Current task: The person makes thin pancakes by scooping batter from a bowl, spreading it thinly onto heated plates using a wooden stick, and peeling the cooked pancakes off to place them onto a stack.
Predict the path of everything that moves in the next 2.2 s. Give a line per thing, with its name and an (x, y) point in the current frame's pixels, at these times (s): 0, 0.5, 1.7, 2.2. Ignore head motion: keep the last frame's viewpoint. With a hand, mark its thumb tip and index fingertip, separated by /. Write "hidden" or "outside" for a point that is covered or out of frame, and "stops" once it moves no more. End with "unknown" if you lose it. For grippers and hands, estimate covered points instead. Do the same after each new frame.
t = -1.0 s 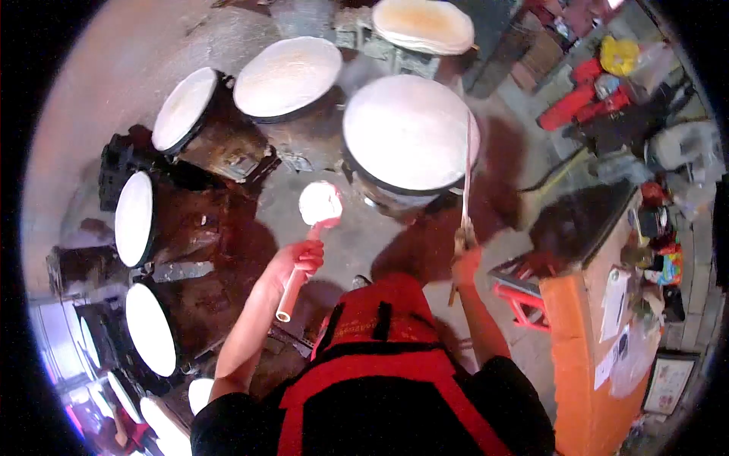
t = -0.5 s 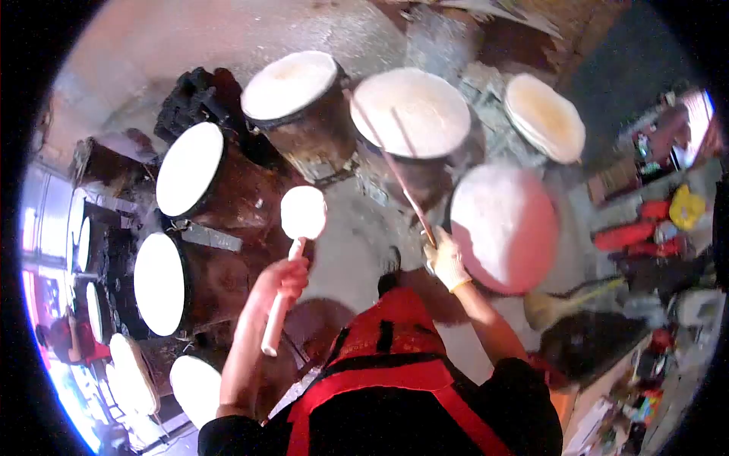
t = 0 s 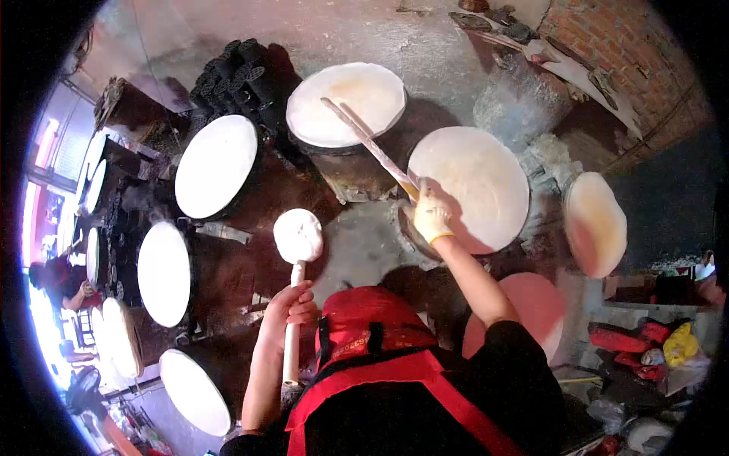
batter ladle with wooden handle: (297, 269) (313, 162) (464, 176) (490, 166)
long wooden stick: (382, 156) (426, 115) (597, 280) (518, 239)
thin round pancake: (469, 188) (451, 152) (591, 216) (591, 216)
left hand: (301, 285)/(306, 285) (309, 179)/(312, 180) (453, 191)/(455, 193) (473, 174)/(477, 171)
right hand: (409, 206)/(423, 184) (455, 171)/(465, 162) (583, 261)/(583, 259) (480, 272)/(495, 260)

